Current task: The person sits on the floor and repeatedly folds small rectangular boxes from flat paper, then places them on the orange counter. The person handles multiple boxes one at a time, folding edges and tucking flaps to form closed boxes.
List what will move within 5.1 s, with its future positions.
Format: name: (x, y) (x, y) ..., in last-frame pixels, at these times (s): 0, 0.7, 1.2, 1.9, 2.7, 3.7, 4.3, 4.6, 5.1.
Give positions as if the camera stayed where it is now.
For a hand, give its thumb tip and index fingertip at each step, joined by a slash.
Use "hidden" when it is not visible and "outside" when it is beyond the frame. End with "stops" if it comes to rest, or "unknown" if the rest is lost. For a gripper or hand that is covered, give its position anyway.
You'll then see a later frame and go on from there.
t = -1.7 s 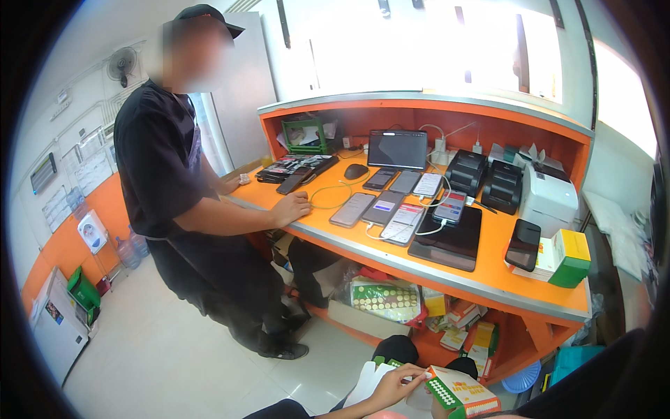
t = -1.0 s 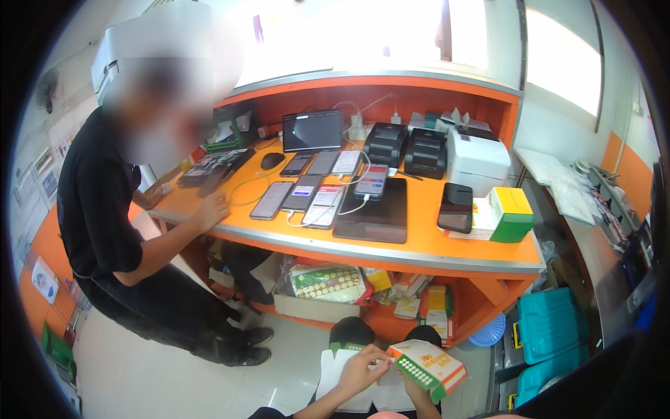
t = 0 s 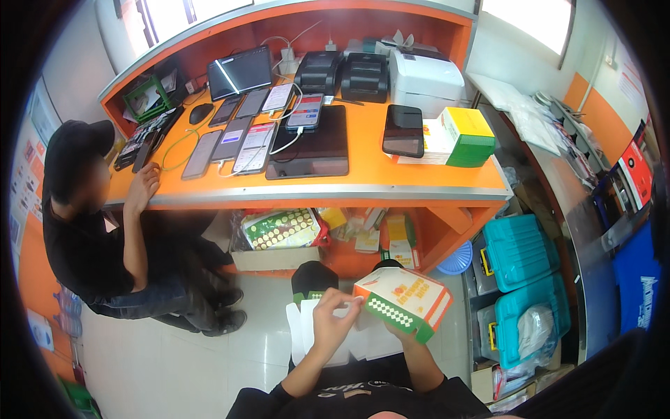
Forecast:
green, orange and white paper box: (403, 300) (403, 294) (404, 290) (406, 314) (399, 321) (361, 316) (356, 316) (357, 316) (348, 330)
left hand: (361, 301)/(357, 299) (363, 304)/(358, 305) (361, 305)/(358, 306) (358, 308)/(357, 305) (364, 315)/(359, 309) (335, 314)/(330, 287) (328, 298)/(345, 302) (332, 296)/(332, 285) (344, 292)/(341, 299)
right hand: (387, 295)/(387, 290) (370, 298)/(365, 300) (370, 300)/(365, 302) (391, 304)/(391, 295) (367, 308)/(368, 291) (383, 291)/(372, 281) (375, 291)/(367, 304) (374, 295)/(375, 278) (360, 311)/(351, 291)

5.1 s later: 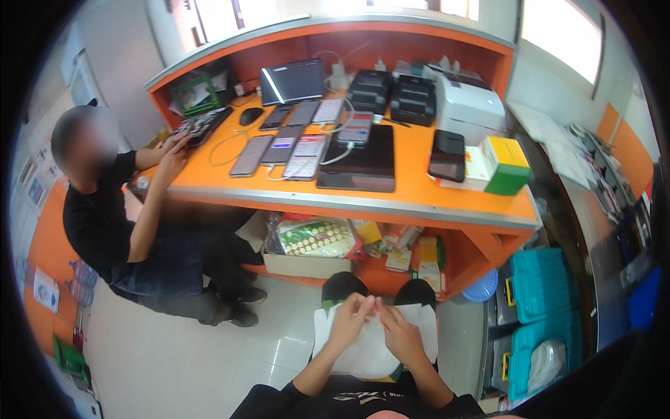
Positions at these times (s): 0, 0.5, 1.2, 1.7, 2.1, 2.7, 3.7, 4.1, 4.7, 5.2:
green, orange and white paper box: (372, 340) (376, 340) (380, 342) (381, 342) (375, 345) (386, 335) (399, 332) (399, 330) (405, 336) (393, 345)
left hand: (374, 303)/(370, 310) (371, 314)/(373, 308) (385, 326)/(385, 323) (383, 323)/(386, 322) (384, 329)/(388, 325) (386, 340)/(384, 323) (376, 324)/(377, 319) (379, 324)/(383, 319) (382, 336)/(385, 328) (386, 332)/(397, 311)
right hand: (387, 324)/(381, 303) (397, 314)/(400, 312) (393, 319)/(396, 320) (393, 319)/(397, 322) (389, 330)/(394, 330) (417, 316)/(421, 314) (387, 323)/(389, 323) (388, 327)/(392, 323) (392, 330)/(392, 317) (378, 334)/(379, 323)

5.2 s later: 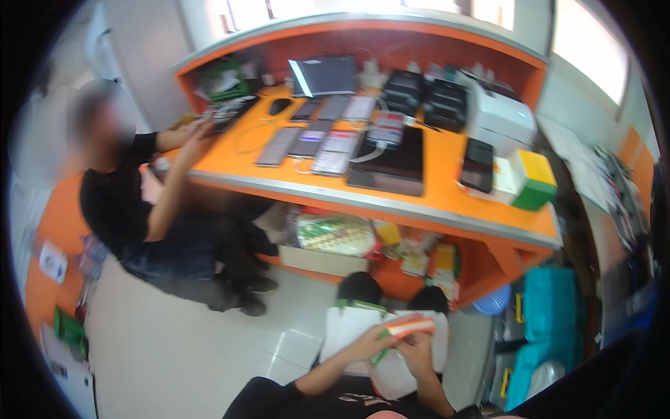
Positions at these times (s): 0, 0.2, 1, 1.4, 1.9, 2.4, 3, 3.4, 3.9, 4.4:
green, orange and white paper box: (403, 351) (394, 350) (385, 350) (384, 350) (381, 349) (388, 334) (388, 321) (390, 322) (389, 334) (387, 340)
left hand: (399, 337)/(412, 317) (398, 328)/(408, 311) (387, 320)/(389, 322) (387, 319)/(386, 324) (379, 310)/(376, 319) (380, 314)/(379, 317) (372, 310)/(364, 289) (381, 329)/(376, 292) (373, 325)/(381, 314) (376, 328)/(384, 313)
right hand: (389, 339)/(392, 328) (388, 333)/(388, 325) (407, 324)/(409, 332) (410, 323)/(411, 335) (405, 323)/(396, 327) (413, 319)/(405, 320) (407, 319)/(418, 294) (408, 324)/(413, 303) (411, 327)/(407, 319) (404, 328)/(402, 323)

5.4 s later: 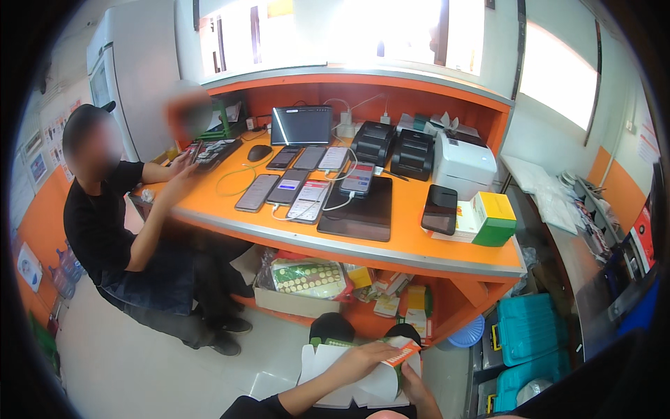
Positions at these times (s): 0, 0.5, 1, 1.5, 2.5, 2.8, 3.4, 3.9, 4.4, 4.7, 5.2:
green, orange and white paper box: (393, 365) (464, 338) (500, 181) (476, 201) (481, 215) stops
black smartphone: (440, 209) (440, 209) (442, 205) (442, 206) (434, 195) (432, 206) (434, 203) stops
left hand: (382, 359)/(398, 350) (460, 334)/(482, 321) (461, 223)/(430, 197) (459, 225)/(427, 200) (453, 211)/(419, 187) (451, 215)/(421, 200) (455, 216)/(426, 201) (456, 221)/(436, 202) (457, 216)/(435, 201) (454, 223)/(441, 202) (374, 370)/(370, 341)
right hand: (406, 361)/(397, 353) (477, 343)/(468, 319) (496, 202)/(505, 165) (480, 224)/(472, 189) (444, 240)/(454, 214) (444, 239)/(453, 224) (508, 201)/(509, 201) (484, 202)/(488, 193) (482, 203)/(486, 196) (487, 220)/(492, 209) (397, 369)/(414, 353)

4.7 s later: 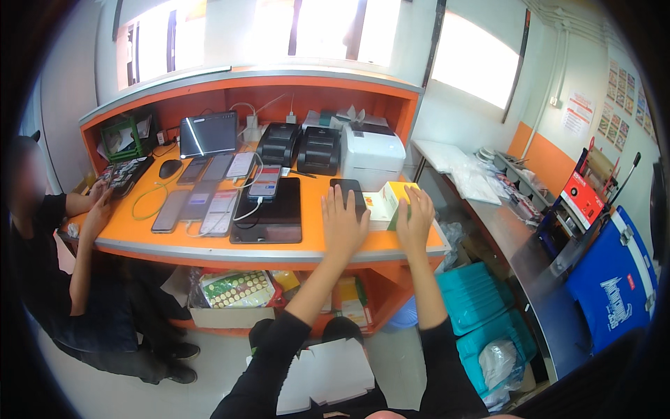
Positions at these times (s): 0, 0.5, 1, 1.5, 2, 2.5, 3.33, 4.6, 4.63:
yellow, green and white paper box: hidden (326, 374) (332, 375) (333, 374) (350, 348) (349, 304) (346, 315) (334, 364) (333, 362)
left hand: (366, 214)/(351, 195) (324, 368)/(311, 341) (324, 368)/(318, 344) (335, 344)/(336, 338) (327, 356)/(329, 345) (321, 347)/(319, 337) (319, 352)/(318, 344) (301, 352)/(296, 351) (295, 348)/(291, 349)
right hand: (400, 206)/(404, 195) (346, 362)/(358, 343) (358, 357)/(355, 352) (365, 346)/(363, 341) (371, 345)/(373, 336) (335, 339)/(348, 333) (329, 348)/(337, 343) (346, 360)/(354, 343) (351, 356)/(368, 335)

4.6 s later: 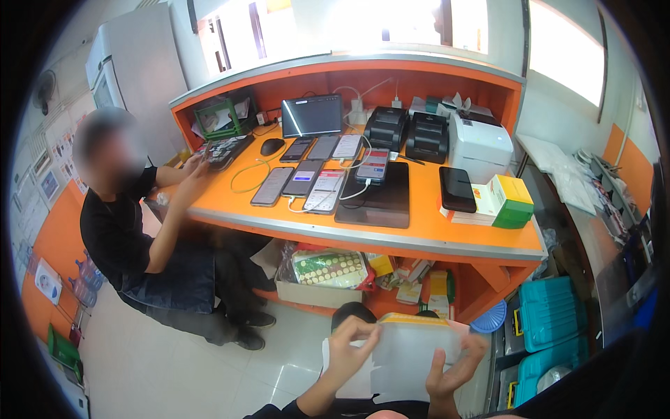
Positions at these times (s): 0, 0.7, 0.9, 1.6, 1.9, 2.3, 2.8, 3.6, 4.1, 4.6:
yellow, green and white paper box: (414, 352) (381, 352) (383, 352) (390, 348) stops
left hand: (380, 331)/(376, 332) (389, 324)/(385, 319) (386, 326)/(384, 319) (400, 342)/(401, 336) (398, 341)/(398, 337) (396, 341)/(395, 336) (394, 342)/(392, 338) (397, 348)/(400, 342) (397, 367)/(393, 362) (391, 371)/(390, 366)
right hand: (432, 348)/(456, 329) (405, 345)/(393, 326) (408, 341)/(405, 328) (424, 338)/(427, 337) (425, 335)/(426, 335) (422, 337)/(423, 337) (410, 340)/(413, 340) (408, 347)/(414, 350) (407, 365)/(415, 366) (402, 373)/(410, 372)

